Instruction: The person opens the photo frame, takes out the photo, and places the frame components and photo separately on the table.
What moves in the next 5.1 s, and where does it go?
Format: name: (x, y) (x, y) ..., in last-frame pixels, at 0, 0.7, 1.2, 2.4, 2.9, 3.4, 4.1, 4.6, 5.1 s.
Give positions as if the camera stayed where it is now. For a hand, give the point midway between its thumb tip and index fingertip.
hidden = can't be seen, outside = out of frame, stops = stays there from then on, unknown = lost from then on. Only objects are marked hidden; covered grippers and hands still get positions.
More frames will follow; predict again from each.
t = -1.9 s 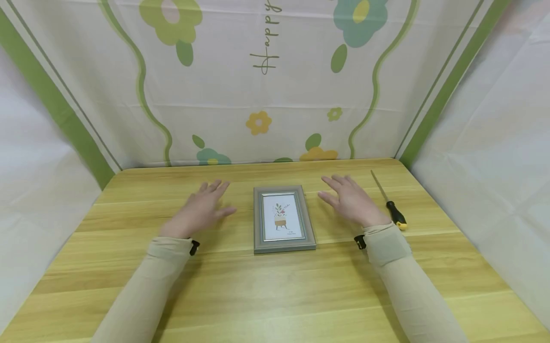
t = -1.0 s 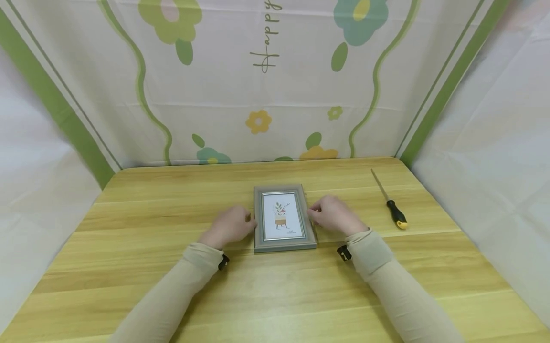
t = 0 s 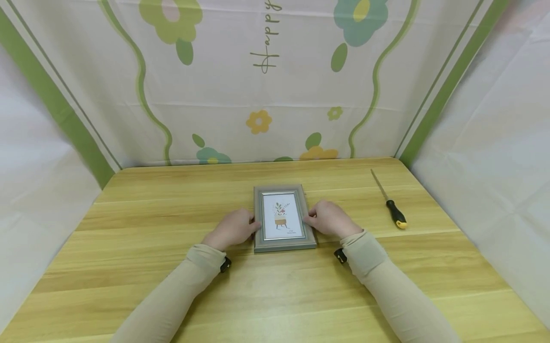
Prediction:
gray photo frame with cardboard back: (283, 217) (283, 217) (283, 217) (285, 180) (274, 175) (262, 181) (261, 191) (273, 202) (277, 203)
left hand: (255, 231) (255, 231) (256, 232) (254, 197) (254, 181) (253, 181) (239, 176) (249, 180) (252, 182)
right hand: (309, 226) (307, 226) (307, 227) (308, 177) (293, 188) (272, 204) (283, 197) (309, 186) (301, 195)

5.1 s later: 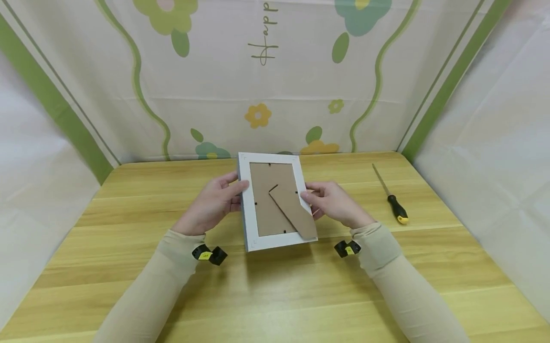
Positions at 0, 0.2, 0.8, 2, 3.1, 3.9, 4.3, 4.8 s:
gray photo frame with cardboard back: (276, 199) (275, 197) (278, 201) (279, 218) (281, 222) stops
left hand: (250, 178) (243, 175) (252, 191) (256, 219) (256, 225) (251, 205) (255, 220) (256, 228)
right hand: (300, 191) (302, 188) (303, 189) (299, 212) (300, 220) (315, 198) (349, 179) (397, 184)

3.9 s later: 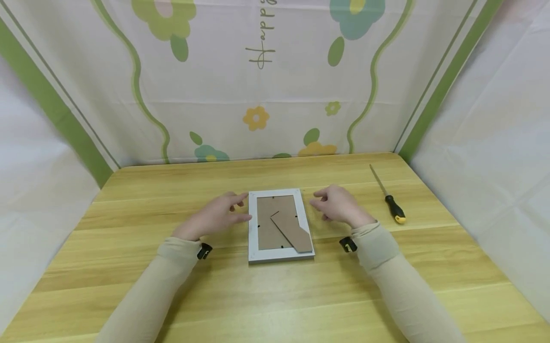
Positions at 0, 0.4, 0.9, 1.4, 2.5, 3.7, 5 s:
black and yellow screwdriver: (387, 194) (387, 194) (387, 194) (386, 195) (389, 193) (352, 177) (313, 214)
left hand: (249, 206) (254, 221) (255, 229) stops
right hand: (313, 199) (346, 179) (394, 184) (398, 198) (396, 204) (363, 182) (327, 216)

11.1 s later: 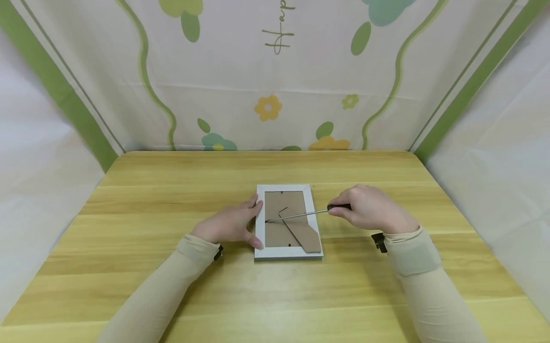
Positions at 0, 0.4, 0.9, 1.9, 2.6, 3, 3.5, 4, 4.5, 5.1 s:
black and yellow screwdriver: (318, 212) (317, 212) (308, 202) (305, 198) (326, 208) (324, 218) (319, 216) (314, 209) (306, 203) (299, 197)
right hand: (331, 213) (330, 216) (326, 201) (317, 200) (338, 213) (338, 220) (334, 219) (328, 213) (324, 206) (317, 199)

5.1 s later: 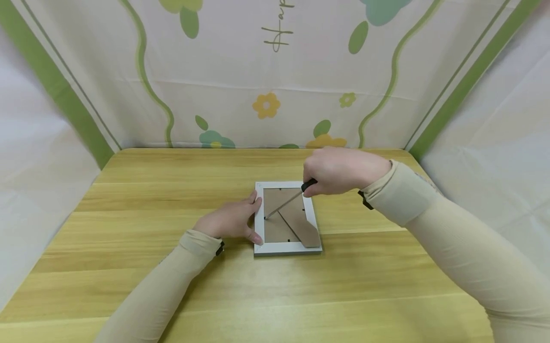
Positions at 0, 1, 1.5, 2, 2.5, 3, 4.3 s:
black and yellow screwdriver: (298, 193) (287, 191) (303, 195) (314, 202) (313, 206) (306, 199) (280, 189)
right hand: (316, 195) (298, 195) (318, 198) (326, 205) (326, 210) (324, 203) (288, 190)

